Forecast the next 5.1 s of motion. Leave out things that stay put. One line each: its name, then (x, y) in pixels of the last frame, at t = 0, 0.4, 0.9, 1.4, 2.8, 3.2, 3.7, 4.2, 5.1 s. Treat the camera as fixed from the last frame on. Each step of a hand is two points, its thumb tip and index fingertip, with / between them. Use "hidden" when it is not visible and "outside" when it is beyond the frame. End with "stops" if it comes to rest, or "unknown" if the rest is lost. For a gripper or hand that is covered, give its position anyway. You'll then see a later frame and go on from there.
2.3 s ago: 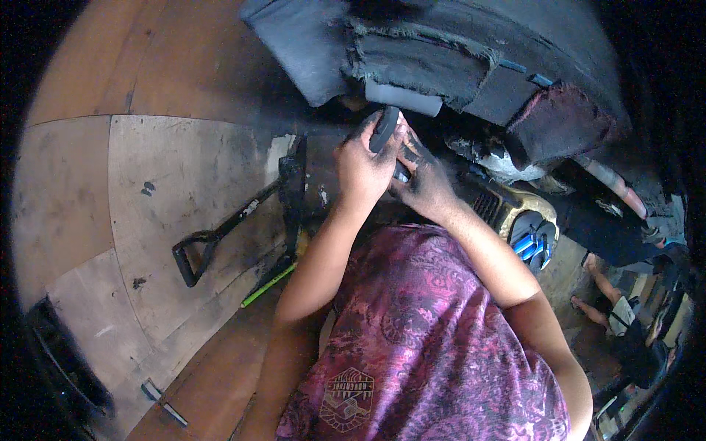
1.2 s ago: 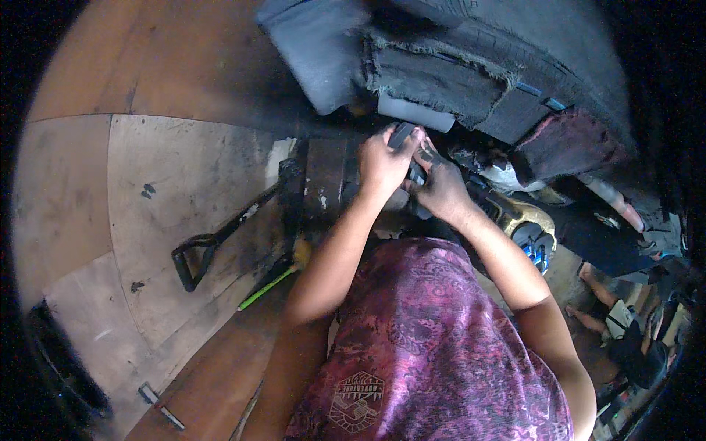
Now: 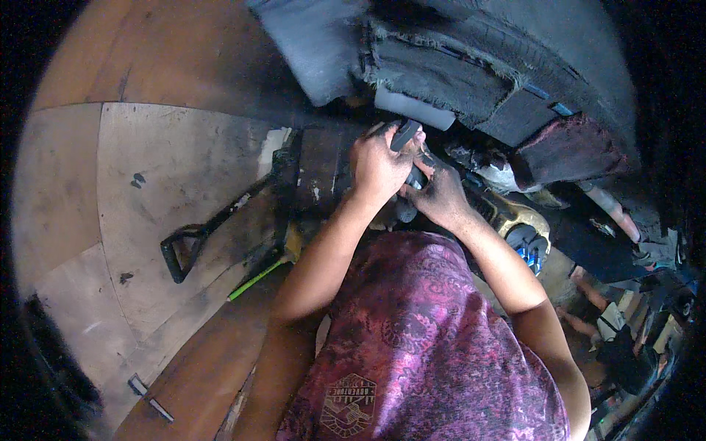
black flip-flop with gray and white straps: (408, 143) (409, 139) (396, 144) (398, 150) (391, 160) (391, 149) (396, 161) (374, 165) (399, 157)
left hand: (421, 135)/(406, 133) (420, 135)/(407, 128) (411, 137)/(400, 130) (407, 157)/(396, 136) (403, 176)/(380, 140) (410, 150)/(386, 135) (404, 179)/(385, 149) (381, 188)/(360, 149) (404, 157)/(391, 128)
right hand: (399, 188)/(404, 142) (399, 188)/(407, 141) (388, 196)/(396, 147) (402, 186)/(402, 150) (391, 180)/(389, 158) (384, 194)/(386, 155) (396, 188)/(390, 166) (401, 133)/(382, 117) (425, 155)/(403, 165)

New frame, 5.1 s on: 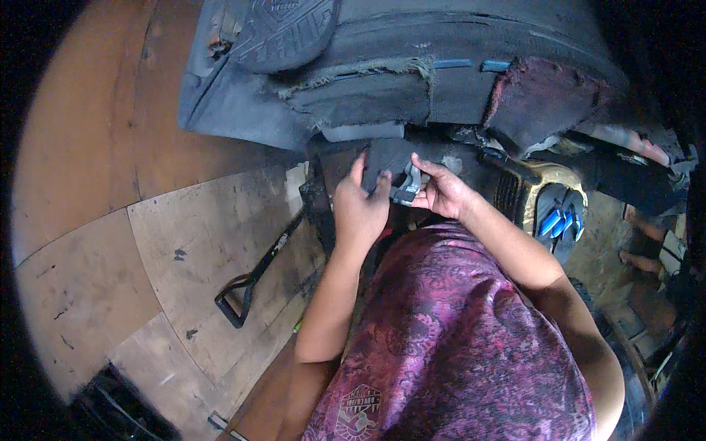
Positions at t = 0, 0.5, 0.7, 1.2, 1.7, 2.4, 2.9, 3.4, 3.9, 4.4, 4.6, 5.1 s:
black flip-flop with gray and white straps: (390, 168) (366, 195) (363, 214) (362, 186) (398, 167) (346, 209) (385, 167) (383, 214) (378, 209) (385, 167) (380, 178) (379, 178)
left hand: (387, 170)/(368, 146) (362, 233)/(330, 200) (357, 271)/(325, 245) (377, 203)/(337, 170) (387, 156)/(373, 152) (339, 255)/(304, 227) (388, 195)/(357, 153) (369, 279)/(342, 247) (380, 260)/(345, 221) (390, 196)/(360, 158) (387, 203)/(354, 163) (387, 214)/(349, 171)
right hand: (417, 154)/(403, 170) (393, 155)/(381, 146) (388, 178)/(386, 146) (379, 149)/(359, 154) (428, 162)/(413, 177) (380, 178)/(401, 149) (401, 140)/(391, 134) (396, 207)/(413, 139) (391, 186)/(393, 135) (402, 145)/(387, 145) (400, 147)/(385, 146) (395, 144)/(381, 144)

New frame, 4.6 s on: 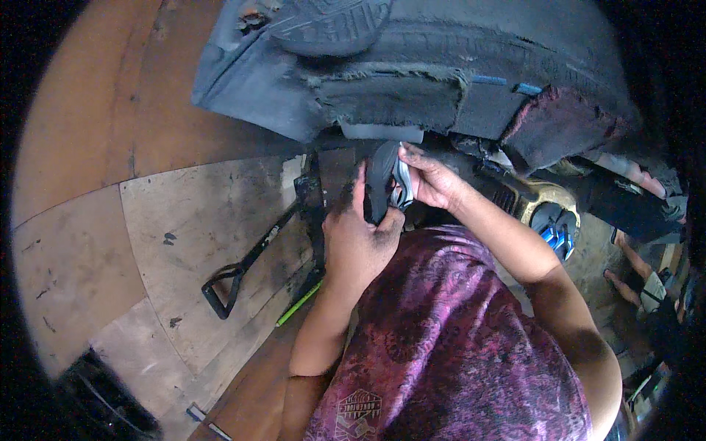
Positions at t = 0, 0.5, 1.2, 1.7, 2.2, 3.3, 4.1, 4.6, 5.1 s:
black flip-flop with gray and white straps: (385, 180) (385, 179) (386, 201) (385, 208) (388, 189) (401, 158) (397, 158) (374, 209) (403, 195)
left hand: (391, 205)/(362, 162) (391, 217)/(357, 169) (382, 231)/(361, 193) (408, 178)/(393, 138) (397, 226)/(383, 149) (410, 163)/(400, 143) (406, 153)/(395, 154) (383, 183)/(373, 170) (411, 158)/(405, 150)
right hand: (407, 150)/(391, 148) (404, 148)/(388, 146) (387, 215)/(404, 137) (402, 171)/(395, 141) (392, 219)/(412, 141) (407, 195)/(403, 157) (411, 192)/(403, 164) (377, 217)/(379, 152) (407, 183)/(406, 140)

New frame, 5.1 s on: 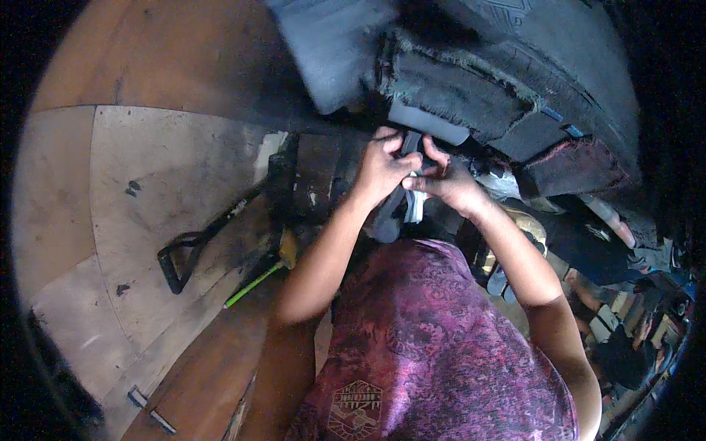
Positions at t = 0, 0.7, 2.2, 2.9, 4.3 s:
black flip-flop with gray and white straps: (399, 193) (406, 149) (411, 151) (410, 166) (406, 154)
left hand: (417, 158)/(411, 150) (416, 165)/(401, 136) (422, 162)/(405, 136) (421, 141)/(408, 135) (424, 146)/(411, 145)
right hand: (409, 181)/(415, 140) (404, 179)/(411, 148) (407, 173)/(410, 152) (404, 194)/(407, 164) (408, 195)/(411, 159)

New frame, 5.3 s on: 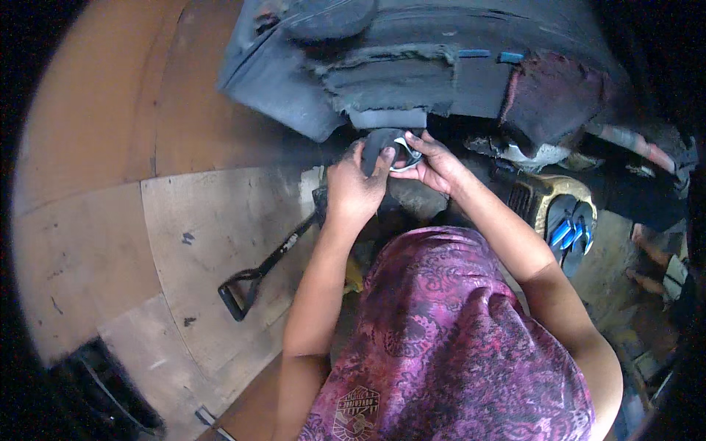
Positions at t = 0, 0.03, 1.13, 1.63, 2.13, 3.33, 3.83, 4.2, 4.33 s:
black flip-flop with gray and white straps: (387, 151) (391, 150) (380, 179) (383, 174) (411, 158) (391, 168) (395, 202) (405, 199) (407, 201)
left hand: (390, 152)/(371, 146) (396, 150)/(375, 145) (374, 201)/(361, 190) (389, 200)/(368, 180) (417, 154)/(404, 148) (391, 181)/(376, 169) (384, 251)/(365, 224) (396, 256)/(377, 235) (404, 270)/(382, 250)
right hand: (409, 136)/(405, 134) (413, 136)/(409, 136) (410, 161)/(400, 151) (403, 157)/(395, 138) (434, 146)/(441, 142) (417, 153)/(416, 132) (411, 182)/(424, 139) (419, 175)/(423, 133) (413, 192)/(430, 136)

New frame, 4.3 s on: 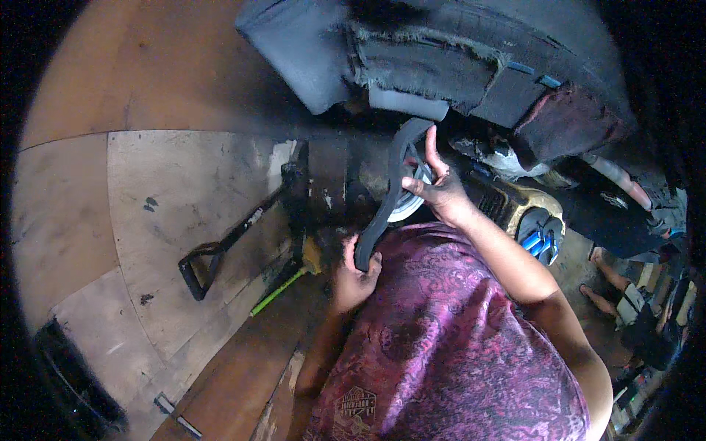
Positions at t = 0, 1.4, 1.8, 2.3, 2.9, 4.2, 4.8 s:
black flip-flop with gray and white straps: (395, 190) (403, 173) (401, 193) (410, 199) (413, 187) (411, 159) (404, 159)
left hand: (383, 259)/(360, 236) (403, 157)/(385, 133) (418, 143)/(409, 127) (416, 165)/(411, 136) (423, 150)/(418, 127) (412, 164)/(403, 124) (410, 134)/(391, 132)
right hand: (404, 182)/(429, 129) (393, 203)/(409, 124) (409, 179)/(405, 126) (411, 199)/(411, 128) (418, 179)/(418, 125) (413, 198)/(411, 136) (392, 206)/(388, 156)

